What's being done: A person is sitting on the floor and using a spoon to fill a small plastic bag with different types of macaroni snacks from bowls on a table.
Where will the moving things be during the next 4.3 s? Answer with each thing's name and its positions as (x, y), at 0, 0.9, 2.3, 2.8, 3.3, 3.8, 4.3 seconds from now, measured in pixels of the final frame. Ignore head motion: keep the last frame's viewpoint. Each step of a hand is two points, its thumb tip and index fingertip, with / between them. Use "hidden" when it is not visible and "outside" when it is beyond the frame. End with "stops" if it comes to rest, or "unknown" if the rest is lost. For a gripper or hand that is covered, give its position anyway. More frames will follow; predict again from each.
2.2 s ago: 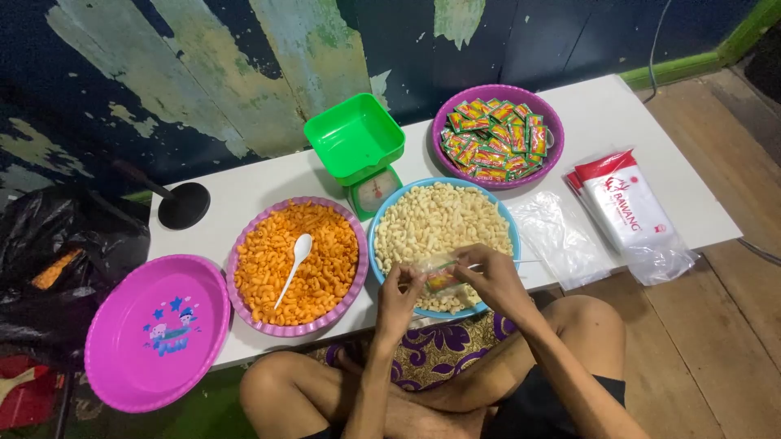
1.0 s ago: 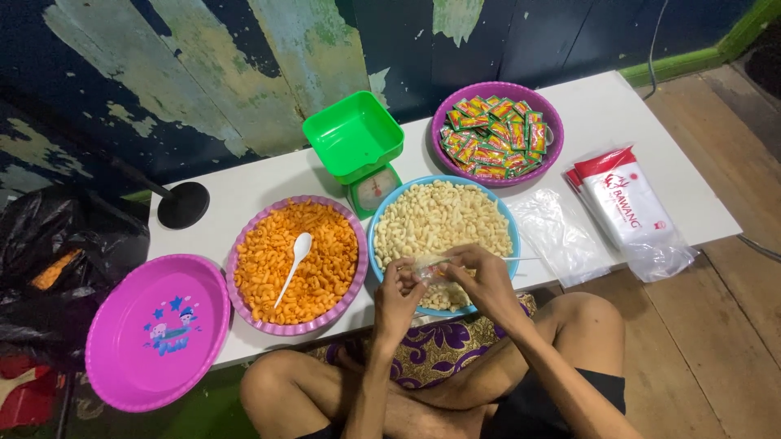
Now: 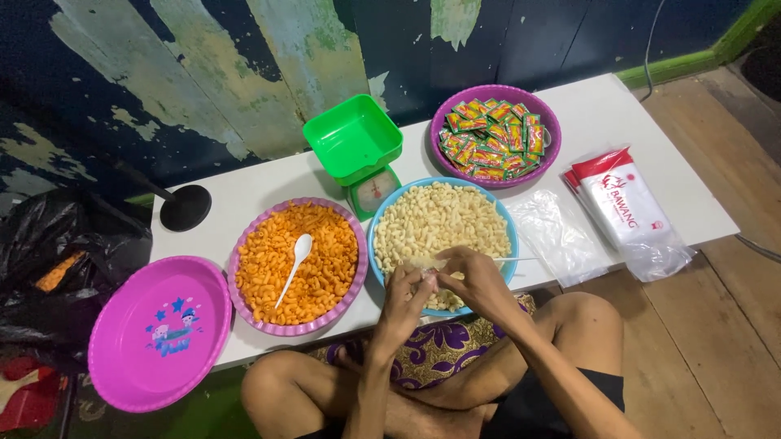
left hand: (432, 278)/(432, 297) (408, 283)/(407, 264) (419, 270)/(422, 270) (419, 271)/(418, 263) (416, 272)/(419, 267) stops
right hand: (433, 276)/(437, 284) (445, 264)/(444, 264) (432, 273)/(436, 278) (437, 275)/(444, 277) (436, 270)/(443, 270) (434, 273)/(442, 278) (441, 271)/(447, 276)

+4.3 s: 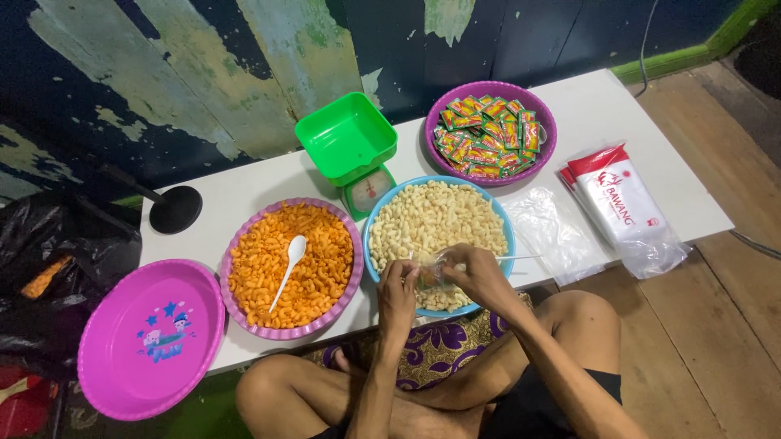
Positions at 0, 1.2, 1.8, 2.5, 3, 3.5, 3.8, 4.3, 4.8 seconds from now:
small clear plastic bag: (426, 271) (436, 272) (433, 270) (427, 269) (432, 270) (438, 268) (439, 266) stops
left hand: (413, 269)/(414, 270) (414, 273)/(411, 279) (421, 283)/(423, 296) (419, 283)/(421, 292) (421, 280)/(419, 285) (444, 280)/(425, 255) (449, 284)/(425, 252) (419, 258)/(418, 254) (426, 245)/(428, 250)
right hand: (439, 272)/(445, 276) (437, 270)/(446, 279) (438, 279)/(442, 282) (434, 279)/(431, 275) (447, 276)/(440, 257) (445, 252)/(438, 244) (455, 261)/(451, 246) (458, 263)/(445, 244) (515, 259)/(531, 242)

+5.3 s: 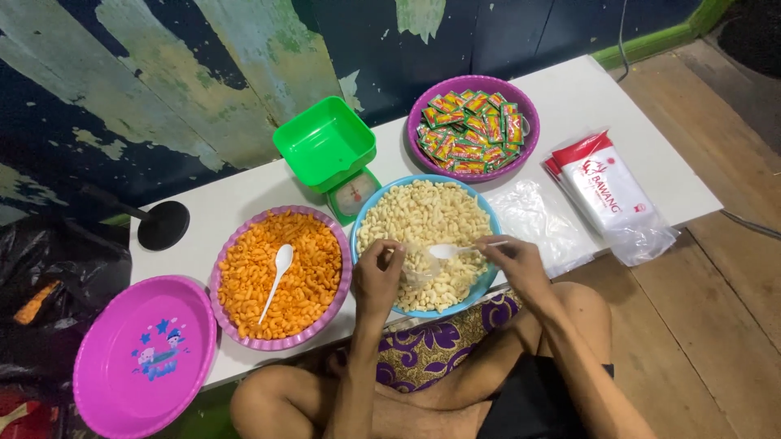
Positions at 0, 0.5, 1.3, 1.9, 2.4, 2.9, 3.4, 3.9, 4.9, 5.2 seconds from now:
white plastic spoon: (465, 249) (481, 293) (473, 278) (471, 267) (463, 259) (467, 247) (404, 272) (380, 290) (376, 295) (387, 291)
left hand: (402, 249)/(403, 254) (399, 245)/(404, 250) (394, 248)/(398, 253) (393, 251)/(395, 256) (390, 252)/(393, 255) (392, 253)/(397, 254) (395, 251)/(400, 255) (393, 256)/(396, 258) (399, 261)/(399, 270) (398, 259)/(398, 268)
right hand: (478, 247)/(478, 243) (500, 268)/(495, 286) (496, 263)/(485, 271) (491, 256)/(479, 261) (501, 250)/(487, 255) (515, 229)/(499, 235) (461, 247)/(452, 251) (449, 266)/(432, 264) (450, 273)/(435, 267) (446, 280)/(432, 274)

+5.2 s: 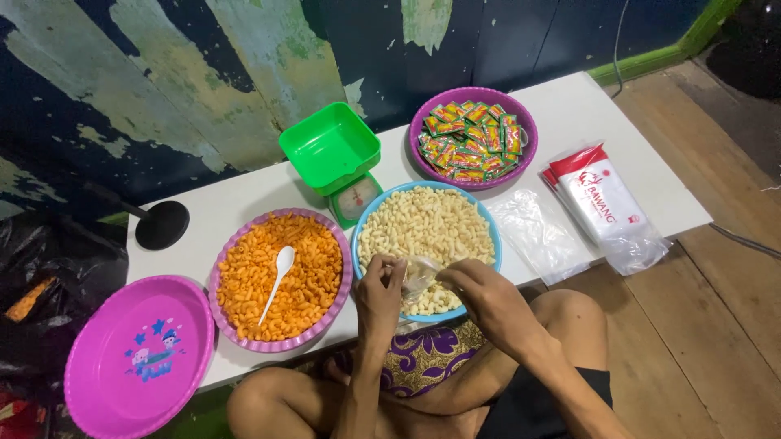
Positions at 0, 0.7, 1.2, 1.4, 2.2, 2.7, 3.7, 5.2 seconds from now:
white plastic spoon: (430, 271) (495, 236) (472, 251) (471, 254) (468, 244) (430, 257) (422, 275) (430, 273)
left hand: (403, 262)/(402, 271) (393, 260)/(399, 268) (390, 255)/(395, 258) (389, 254)/(394, 258) (394, 256)/(399, 258) (396, 259)/(401, 262) (388, 267)/(394, 271) (391, 269)/(398, 268)
right hand: (452, 281)/(438, 276) (520, 228)/(508, 238) (477, 243)/(472, 262) (488, 239)/(475, 259) (501, 225)/(480, 244) (453, 264)/(435, 261) (441, 288)/(430, 281) (454, 281)/(441, 275)

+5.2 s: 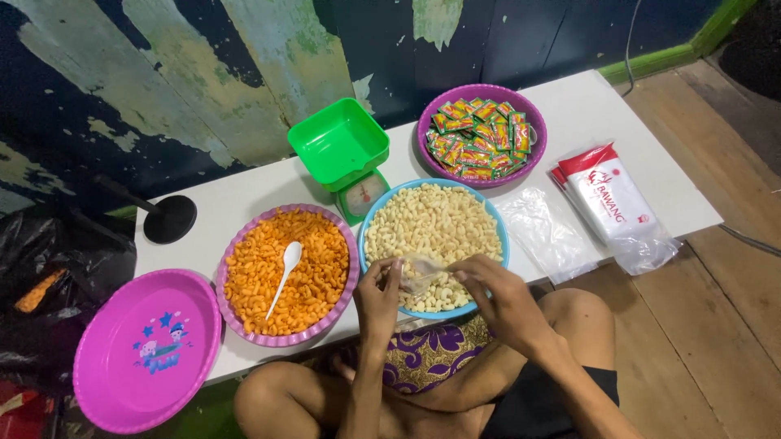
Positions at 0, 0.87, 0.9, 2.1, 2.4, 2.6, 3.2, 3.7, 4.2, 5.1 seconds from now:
white plastic spoon: (437, 268) (472, 267) (472, 266) (470, 245) (451, 250) (440, 250) (431, 268) (428, 265) (424, 268) (436, 262)
left hand: (397, 264)/(403, 264) (391, 261)/(398, 260) (391, 261)/(398, 260) (401, 258)/(405, 259) (402, 258)/(404, 259) (406, 258)/(406, 261) (404, 259)/(402, 268) (394, 264)/(401, 277) stops
right hand: (461, 276)/(448, 271) (478, 256)/(472, 277) (478, 256)/(471, 275) (501, 229)/(484, 243) (472, 239)/(462, 254) (457, 245)/(449, 250) (452, 276)/(439, 272) (448, 281)/(434, 275) (446, 281)/(430, 275) (457, 280)/(449, 269)

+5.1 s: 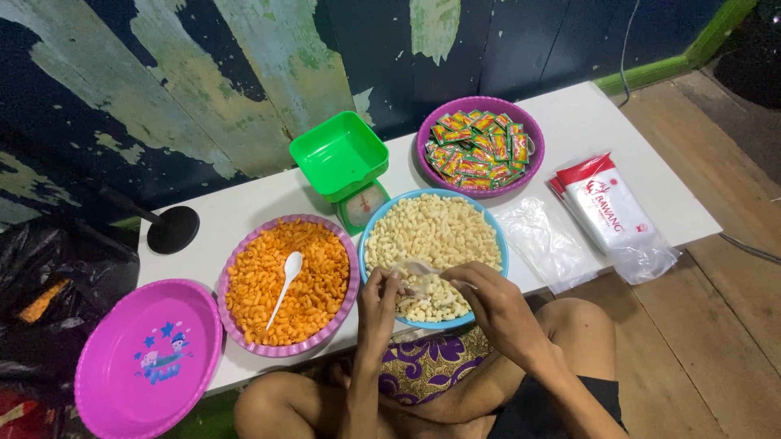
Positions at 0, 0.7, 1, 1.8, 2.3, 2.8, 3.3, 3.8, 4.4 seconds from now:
white plastic spoon: (432, 271) (432, 275) (431, 273) (471, 258) (470, 258) (478, 249) (452, 254) (441, 256) (435, 281)
left hand: (395, 276)/(400, 285) (396, 271)/(402, 285) (396, 271)/(402, 285) (390, 271)/(383, 270) (392, 284)/(405, 270) (397, 276)/(404, 249) (405, 278)/(407, 251) (404, 284)/(406, 253) (402, 291)/(406, 258)
right hand: (453, 288)/(445, 278) (455, 283)/(441, 272) (455, 286)/(441, 277) (475, 252)/(471, 263) (485, 248)/(472, 262) (509, 236)/(492, 247) (470, 243)/(457, 257) (467, 258)/(449, 250) (455, 276)/(442, 277)

